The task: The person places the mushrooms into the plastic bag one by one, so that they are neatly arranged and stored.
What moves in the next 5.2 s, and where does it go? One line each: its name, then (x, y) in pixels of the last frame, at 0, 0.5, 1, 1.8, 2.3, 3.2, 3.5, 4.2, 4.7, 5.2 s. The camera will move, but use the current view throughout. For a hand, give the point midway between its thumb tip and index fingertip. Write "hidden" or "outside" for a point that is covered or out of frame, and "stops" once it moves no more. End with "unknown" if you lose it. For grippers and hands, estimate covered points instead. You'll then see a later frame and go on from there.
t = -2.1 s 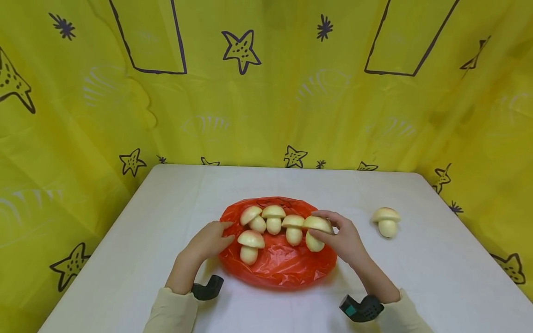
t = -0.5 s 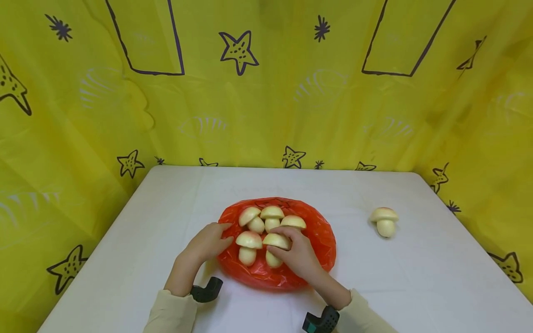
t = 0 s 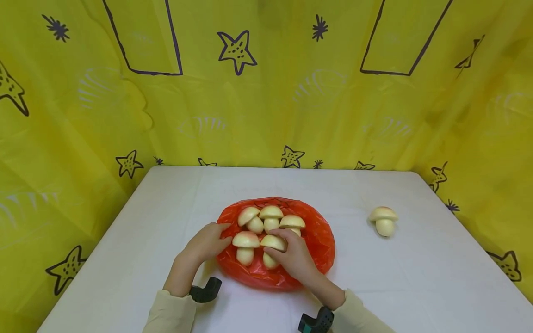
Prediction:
right hand: (270, 242) (269, 244) (272, 246) (310, 226) (329, 219) (362, 208) (373, 204) (394, 201) (400, 203) (394, 208)

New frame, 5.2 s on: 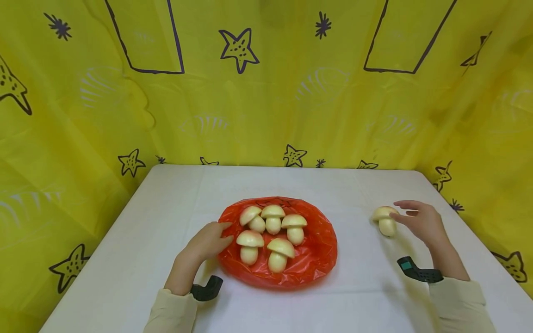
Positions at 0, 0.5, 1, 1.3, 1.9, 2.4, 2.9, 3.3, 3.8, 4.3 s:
cream toy mushroom: (386, 220) (386, 220) (386, 221) (384, 221) (383, 222) (380, 223) (375, 224) (369, 226) (357, 226) (340, 231)
right hand: (397, 208) (390, 212) (386, 214) (384, 215) (383, 213) (379, 213) (374, 214) (368, 216) (356, 217) (339, 223)

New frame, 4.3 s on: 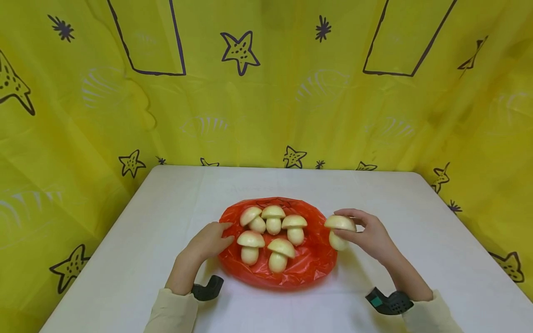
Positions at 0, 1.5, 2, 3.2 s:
cream toy mushroom: (340, 231) (304, 252) (301, 254) (301, 256)
right hand: (339, 223) (300, 246) (298, 249) (304, 244)

